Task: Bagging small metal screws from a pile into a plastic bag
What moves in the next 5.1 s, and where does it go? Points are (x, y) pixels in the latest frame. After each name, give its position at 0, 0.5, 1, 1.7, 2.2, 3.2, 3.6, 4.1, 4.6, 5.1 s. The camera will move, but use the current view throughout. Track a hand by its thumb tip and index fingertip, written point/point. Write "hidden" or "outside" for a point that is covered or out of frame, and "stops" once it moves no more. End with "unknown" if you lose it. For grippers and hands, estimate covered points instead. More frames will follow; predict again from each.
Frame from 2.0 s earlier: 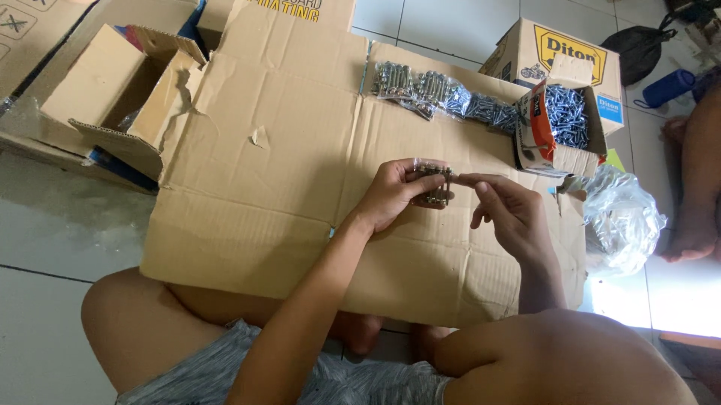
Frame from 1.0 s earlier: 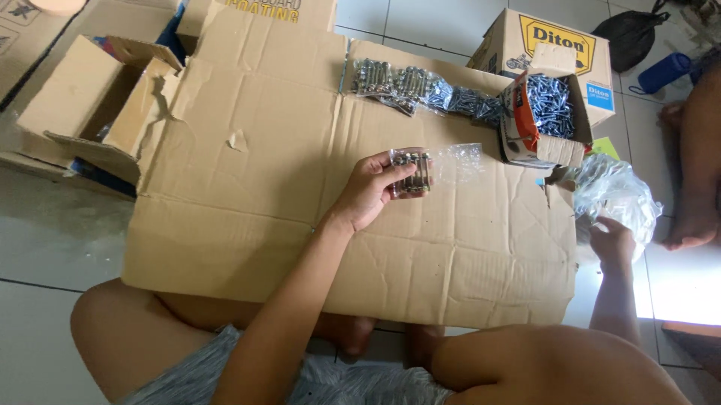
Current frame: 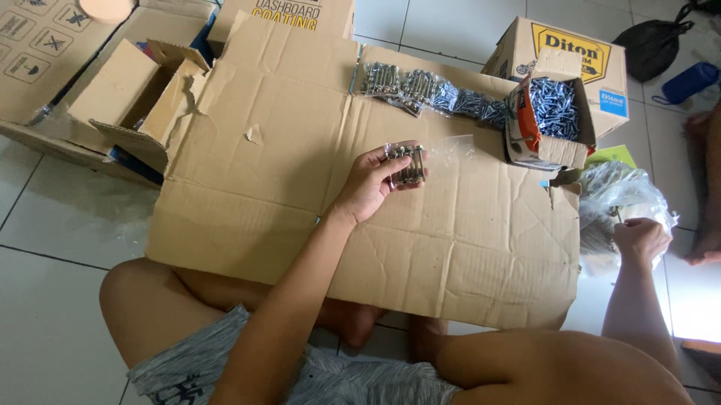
small clear plastic bag of screws: (412, 164) (408, 172) (414, 184) (414, 182) (417, 186) (419, 181) (417, 184) (420, 187) stops
long metal screw: (617, 215) (576, 202) (494, 175) (448, 165) (429, 184) hidden hidden hidden hidden hidden
left hand: (406, 160)/(417, 145) (407, 174)/(411, 152) (413, 183)/(416, 156) (413, 182)/(416, 156) (416, 182)/(422, 164) (395, 161)/(419, 163) (395, 159)/(419, 163) (404, 163)/(421, 167) (415, 171)/(424, 174) (409, 171)/(422, 175)
right hand: (627, 232)/(620, 225) (629, 176)/(637, 167) (515, 174)/(511, 156) (459, 171)/(456, 165) (459, 194)/(452, 188) (516, 184)/(511, 169) (519, 204)/(513, 188) (521, 217)/(515, 202) (514, 249)/(509, 234) (551, 240)/(544, 223)

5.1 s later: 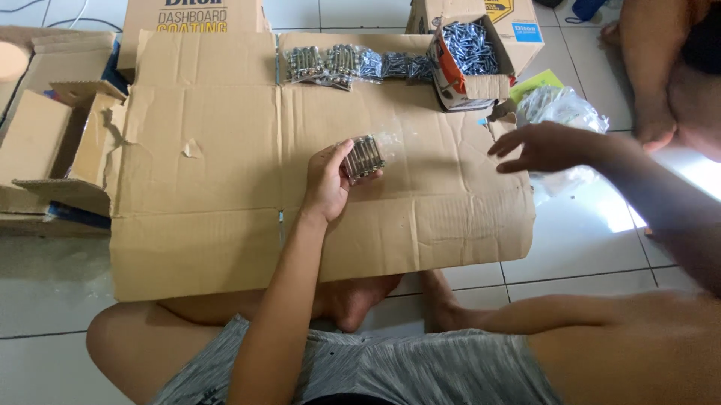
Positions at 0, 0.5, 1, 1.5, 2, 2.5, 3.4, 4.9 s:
small clear plastic bag of screws: (365, 158) (372, 154) (370, 146) (361, 134) (364, 146) (363, 146) (364, 151) (365, 156)
long metal screw: hidden hidden hidden (578, 130) (511, 97) (419, 122) (385, 134) (377, 153)
left hand: (352, 140)/(366, 142) (356, 139)/(370, 139) (343, 132)/(367, 130) (344, 132)/(359, 121) (351, 139)/(364, 126) (355, 140)/(363, 123) (350, 131)/(368, 128) (373, 150)/(378, 138)
right hand: (500, 170)/(493, 157) (568, 84)/(568, 84) (567, 141)/(558, 129) (583, 138)/(581, 145) (522, 103)/(524, 96) (429, 128)/(432, 123) (399, 146)/(394, 136) (405, 150)/(405, 155)

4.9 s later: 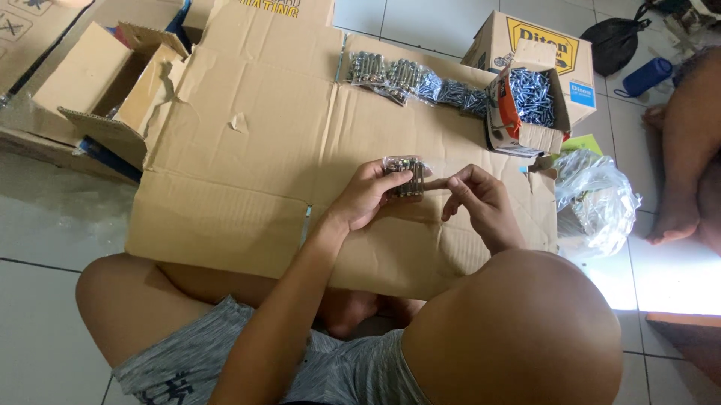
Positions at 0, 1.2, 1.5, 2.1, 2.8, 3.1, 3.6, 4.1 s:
small clear plastic bag of screws: (407, 177) (411, 179) (404, 161) (402, 164) (404, 166) stops
long metal screw: hidden hidden hidden hidden hidden (578, 184) (446, 149) (460, 151)
left hand: (419, 173)/(425, 163) (419, 158)/(425, 161) (392, 151)/(410, 142) (391, 154)/(405, 141) (395, 156)/(410, 144) stops
right hand: (447, 180)/(445, 185) (483, 171)/(484, 165) (597, 201)/(598, 193) (580, 216)/(576, 199) (611, 218)/(614, 215) (600, 195)/(590, 194) (471, 145)/(461, 147) (482, 147)/(475, 150)

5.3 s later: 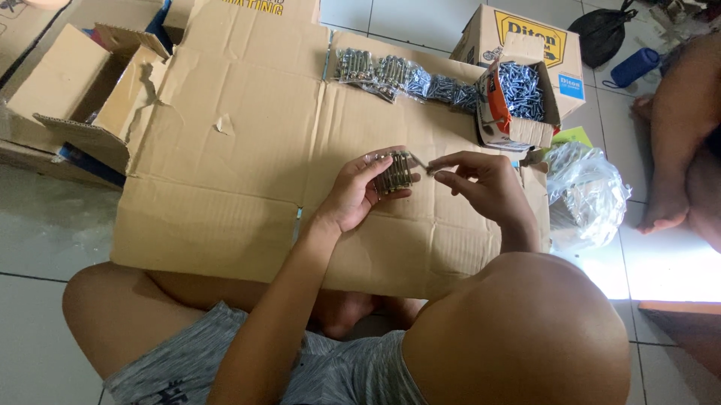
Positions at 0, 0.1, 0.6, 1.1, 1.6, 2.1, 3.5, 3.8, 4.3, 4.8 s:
long metal screw: hidden hidden hidden hidden hidden hidden (457, 159) (440, 166) (416, 178) hidden
left hand: (391, 158)/(405, 148) (392, 158)/(406, 150) (401, 166)/(409, 155) (408, 164)/(417, 160) (385, 155)/(406, 151) (385, 157)/(404, 152) (392, 158)/(409, 153) (395, 164)/(409, 156) (397, 166)/(408, 160) (399, 168)/(407, 163)
right hand: (435, 177)/(433, 165) (434, 180)/(433, 168) (439, 173)/(450, 168) (450, 170)/(446, 175) (591, 208)/(585, 195) (560, 195)/(566, 185) (469, 160)/(475, 150) (458, 164)/(459, 159) (431, 180)/(438, 177) (412, 193)/(413, 187)

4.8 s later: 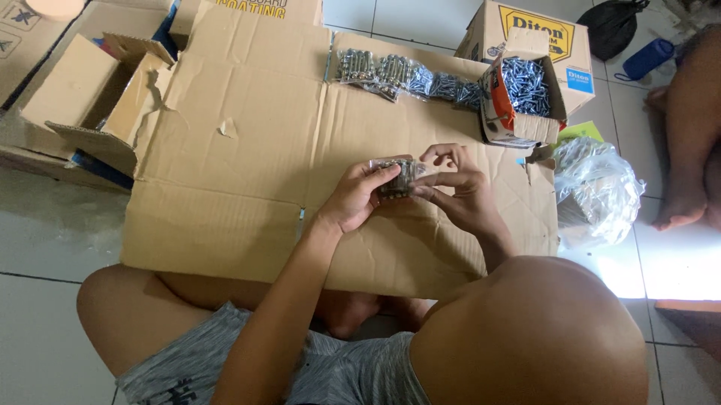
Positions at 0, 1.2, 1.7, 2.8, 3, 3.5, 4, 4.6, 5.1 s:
left hand: (400, 165)/(408, 159) (397, 168)/(407, 149) (398, 166)/(410, 151) (405, 170)/(413, 155) (405, 168)/(414, 157) (405, 170)/(413, 151) (391, 162)/(401, 145) stops
right hand: (413, 189)/(414, 184) (408, 193)/(400, 180) (414, 190)/(405, 184) (420, 184)/(412, 181) (419, 188)/(410, 185) (441, 180)/(424, 173) (593, 202)/(590, 180) (580, 192)/(578, 190) (579, 194)/(599, 205)

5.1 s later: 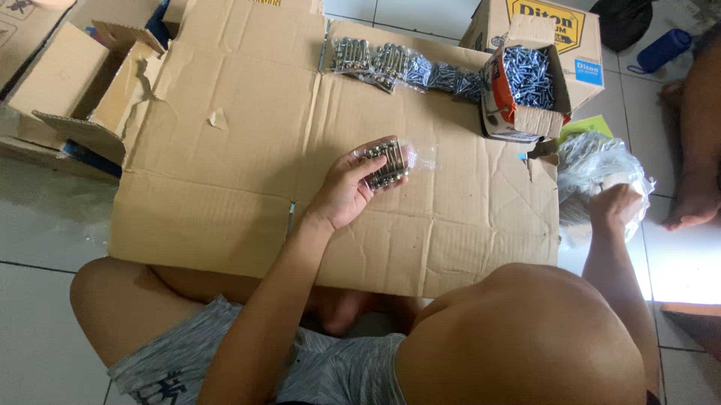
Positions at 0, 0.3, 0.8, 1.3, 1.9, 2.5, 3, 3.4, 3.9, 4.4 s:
small clear plastic bag of screws: (384, 163) (384, 167) (389, 171) (387, 172) (395, 179) (395, 177) (396, 179) (393, 177) (391, 176) (383, 167)
long metal screw: hidden (602, 192) (552, 175) (415, 174) (408, 179) hidden hidden hidden hidden hidden
left hand: (383, 160)/(394, 140) (394, 178)/(398, 143) (400, 187)/(401, 147) (393, 172)/(400, 145) (388, 165)/(404, 152) (399, 183)/(407, 151) (402, 187)/(410, 151) (401, 183)/(408, 149) (401, 179)/(407, 152) (389, 163)/(396, 143)
right hand: (586, 193)/(607, 206) (600, 202)/(596, 199) (543, 187)/(554, 173) (424, 175)/(427, 162) (413, 189)/(416, 173) (416, 186)/(413, 177) (422, 188)/(422, 183) (415, 191)/(418, 177) (428, 176)/(415, 170) (492, 162)/(470, 141)

